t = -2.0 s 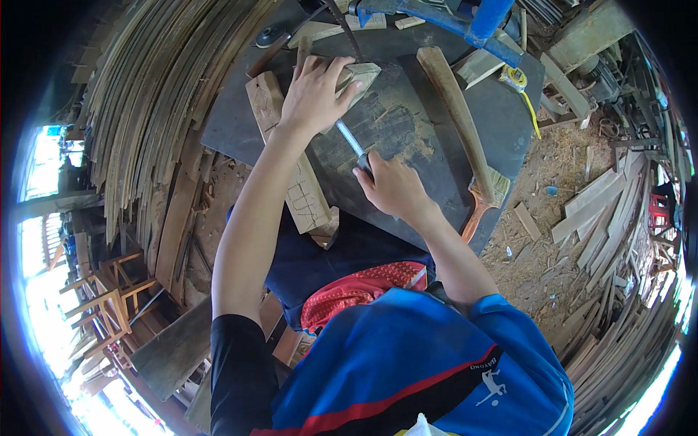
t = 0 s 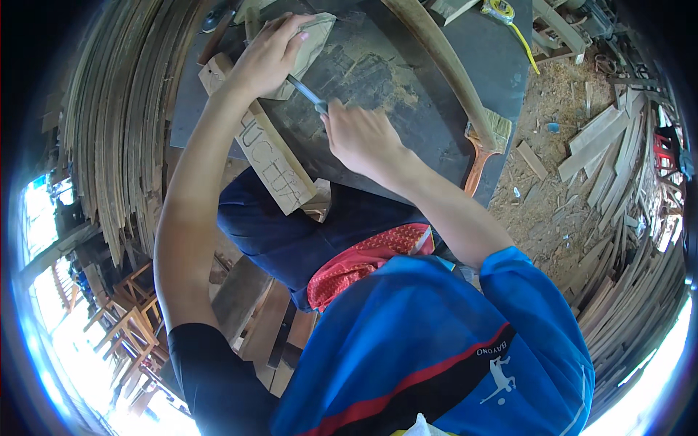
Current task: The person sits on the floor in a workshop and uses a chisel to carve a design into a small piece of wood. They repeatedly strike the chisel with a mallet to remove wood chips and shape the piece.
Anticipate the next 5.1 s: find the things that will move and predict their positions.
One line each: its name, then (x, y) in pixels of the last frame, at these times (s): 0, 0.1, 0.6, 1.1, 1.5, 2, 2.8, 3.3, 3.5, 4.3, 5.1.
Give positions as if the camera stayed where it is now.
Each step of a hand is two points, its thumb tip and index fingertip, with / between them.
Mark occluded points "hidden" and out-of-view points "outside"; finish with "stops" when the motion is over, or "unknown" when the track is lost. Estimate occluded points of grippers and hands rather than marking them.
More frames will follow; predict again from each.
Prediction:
metal file with dark handle: (313, 98) (296, 86) (304, 95) (293, 83) (302, 88) (314, 93) (315, 92) (318, 93) (319, 92) (309, 92) (312, 89)
small angular wooden block: (302, 52) (305, 48) (297, 55) (296, 58) (299, 64) (322, 70) (335, 56) (310, 60) stops
left hand: (304, 32)/(312, 14) (298, 24)/(299, 13) (289, 27)/(294, 10) (291, 24)/(297, 11) (304, 26)/(313, 13) (322, 38)/(330, 22) (331, 38)/(338, 26) (164, 70)/(203, 26) (163, 66)/(206, 19) (456, 247)/(472, 224) (254, 120)/(306, 98)
right hand: (329, 119)/(343, 120) (311, 109)/(321, 110) (322, 123)/(332, 124) (311, 112)/(318, 109) (318, 110)/(330, 111) (321, 112)/(335, 115) (332, 120)/(338, 117) (330, 112)/(344, 117) (330, 112)/(345, 115) (319, 112)/(332, 115) (321, 129)/(332, 121)

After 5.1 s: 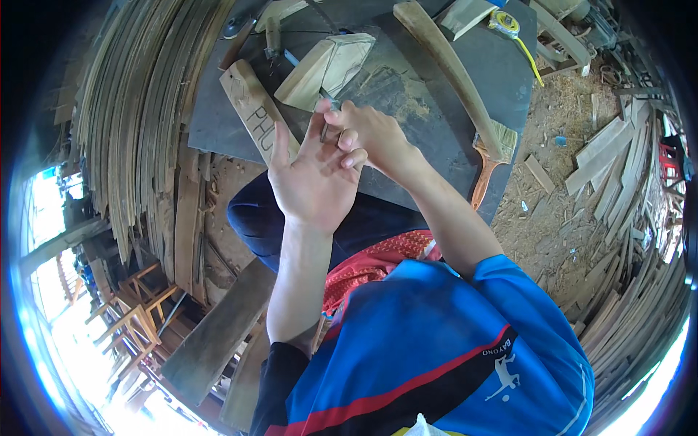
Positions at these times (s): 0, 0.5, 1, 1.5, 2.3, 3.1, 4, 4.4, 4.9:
left hand: (275, 122)/(325, 104) (263, 123)/(308, 105) (445, 243)/(444, 189) (424, 228)/(418, 196) (208, 147)/(236, 127) (452, 228)/(457, 181) (388, 242)/(390, 233) (359, 234)/(366, 221) (428, 292)/(444, 265)
right hand: (336, 136)/(346, 129) (339, 125)/(353, 123) (334, 119)/(346, 126) (342, 124)/(346, 123) (347, 117)/(362, 122) stops

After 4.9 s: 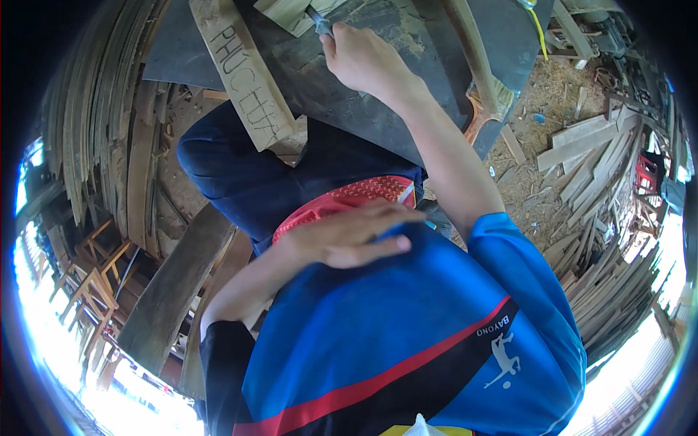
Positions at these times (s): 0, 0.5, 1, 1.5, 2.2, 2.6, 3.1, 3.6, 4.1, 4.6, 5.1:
small angular wooden block: (294, 11) (294, 11) (294, 11) (294, 11) (294, 11) (294, 11) outside outside outside (314, 1) (316, 6)
left hand: (406, 245)/(421, 216) (238, 134)/(339, 102) (352, 251)/(342, 243) (205, 134)/(261, 117) (178, 120)/(224, 86) outside outside outside outside outside outside
right hand: (326, 39)/(342, 47) (326, 39)/(342, 44) (329, 36)/(347, 43) (329, 36)/(345, 43) (332, 43)/(348, 48) (333, 42)/(348, 50) (326, 41)/(339, 50) (324, 43)/(337, 52) (324, 50)/(336, 58) (326, 58)/(336, 66) (327, 45)/(341, 60)

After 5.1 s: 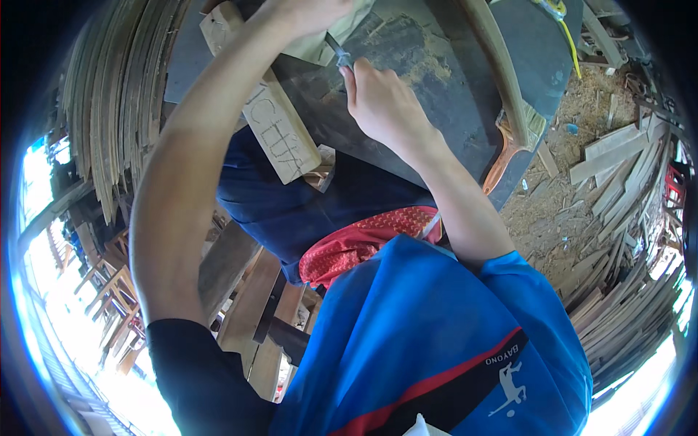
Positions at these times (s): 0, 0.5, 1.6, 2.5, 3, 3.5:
small angular wooden block: (329, 31) (332, 28) (347, 11) outside stops
left hand: outside outside outside outside (366, 12)/outside (277, 91)/outside
right hand: (347, 74)/(363, 86) (340, 60)/(358, 70) (337, 60)/(353, 72) (334, 63)/(345, 75) (337, 61)/(349, 70) (335, 60)/(348, 70)

